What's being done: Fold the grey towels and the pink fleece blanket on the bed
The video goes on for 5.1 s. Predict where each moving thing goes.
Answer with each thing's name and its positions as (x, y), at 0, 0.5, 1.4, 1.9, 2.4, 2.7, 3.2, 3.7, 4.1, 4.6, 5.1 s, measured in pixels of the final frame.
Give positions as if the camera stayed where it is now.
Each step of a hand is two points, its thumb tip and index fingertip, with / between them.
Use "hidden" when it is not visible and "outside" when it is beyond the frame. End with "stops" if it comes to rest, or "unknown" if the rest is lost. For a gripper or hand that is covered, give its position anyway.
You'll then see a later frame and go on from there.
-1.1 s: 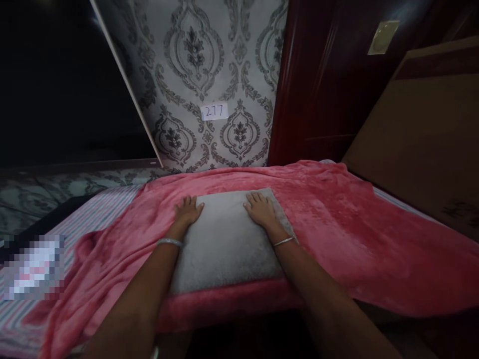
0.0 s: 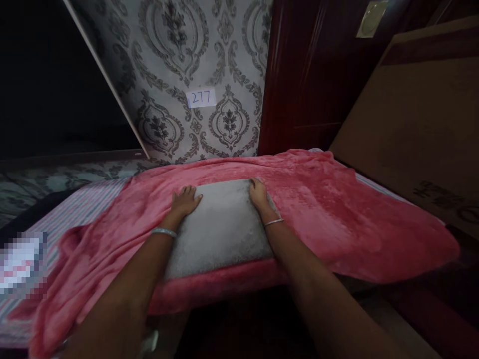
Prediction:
left hand: (199, 195)/(194, 189) (269, 239)/(263, 219) (200, 233)/(195, 217) (236, 238)/(234, 217) (237, 237)/(234, 217) (243, 233)/(239, 215) (272, 242)/(264, 219) (195, 238)/(187, 222) (231, 207)/(226, 193) (197, 199)/(190, 193) (214, 191)/(209, 185)
right hand: (250, 186)/(246, 178) (264, 195)/(260, 187) (261, 201)/(257, 191) (246, 235)/(247, 215) (285, 209)/(283, 195) (289, 205)/(282, 193) (293, 207)/(285, 195) unknown

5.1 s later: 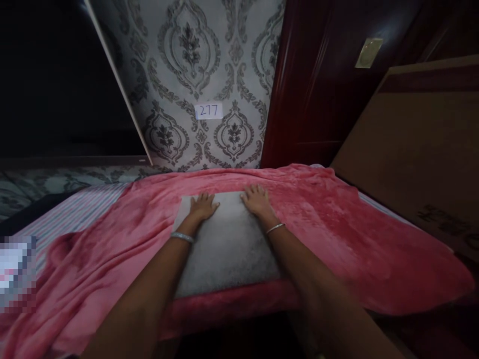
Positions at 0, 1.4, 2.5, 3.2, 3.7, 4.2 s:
left hand: (216, 202)/(211, 195) (212, 200)/(210, 194) (180, 227)/(177, 228) (183, 220)/(178, 210) (198, 218)/(193, 200) (232, 223)/(227, 209)
right hand: (242, 195)/(245, 188) (248, 194)/(246, 191) (272, 214)/(269, 216) (270, 205)/(266, 205) (273, 209)/(272, 214) (273, 211)/(272, 212)

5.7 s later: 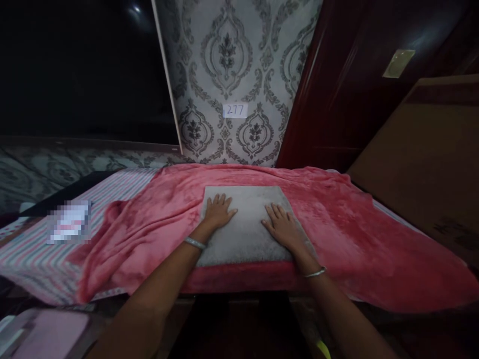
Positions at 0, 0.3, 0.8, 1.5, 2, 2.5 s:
left hand: (236, 210)/(230, 199) (218, 216)/(211, 203) (215, 219)/(207, 206) (207, 215)/(205, 202) (207, 209)/(201, 202) (216, 211)/(212, 198)
right hand: (263, 221)/(265, 207) (264, 222)/(266, 209) (265, 225)/(266, 211) (282, 255)/(281, 250) (279, 259)/(283, 264) (292, 229)/(293, 224)

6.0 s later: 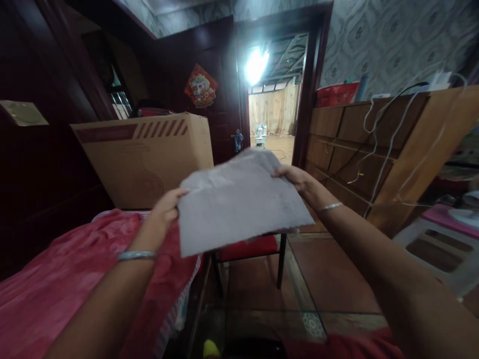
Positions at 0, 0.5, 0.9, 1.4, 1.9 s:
grey towel: (241, 202) (254, 208) stops
left hand: (191, 194)/(194, 189) (211, 197)/(210, 189) (219, 191)/(216, 188) (219, 192)/(215, 193) (224, 188)/(218, 177)
right hand: (272, 178)/(264, 175) (289, 191)/(283, 183) (288, 190)/(284, 183) (289, 187)/(288, 176) (276, 180)/(274, 170)

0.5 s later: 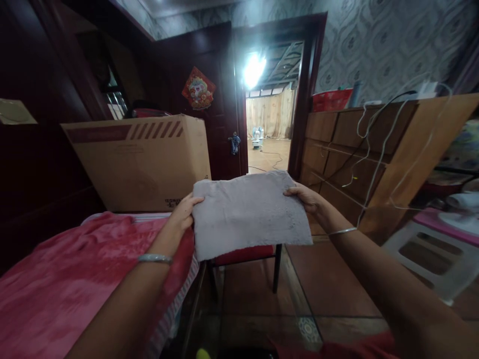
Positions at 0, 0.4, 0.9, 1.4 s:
left hand: (205, 201)/(205, 193) (214, 195)/(211, 192) (214, 196)/(210, 197) (219, 192)/(213, 181)
right hand: (285, 196)/(278, 187) (284, 194)/(280, 187) (285, 191)/(284, 180) (272, 184)/(270, 174)

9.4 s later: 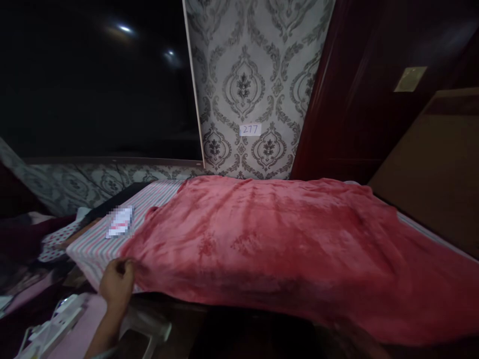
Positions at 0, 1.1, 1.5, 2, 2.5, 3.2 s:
pink fleece blanket: (281, 239) (263, 224) (259, 223) (258, 222) (261, 222) (251, 224)
left hand: (131, 260)/(128, 262) (186, 181)/(185, 185) (181, 183)/(178, 184) (190, 179)/(186, 176) (188, 180)/(186, 183) (176, 197)/(174, 195)
right hand: (333, 307)/(332, 314) (263, 209)/(263, 214) (264, 210)/(264, 215) stops

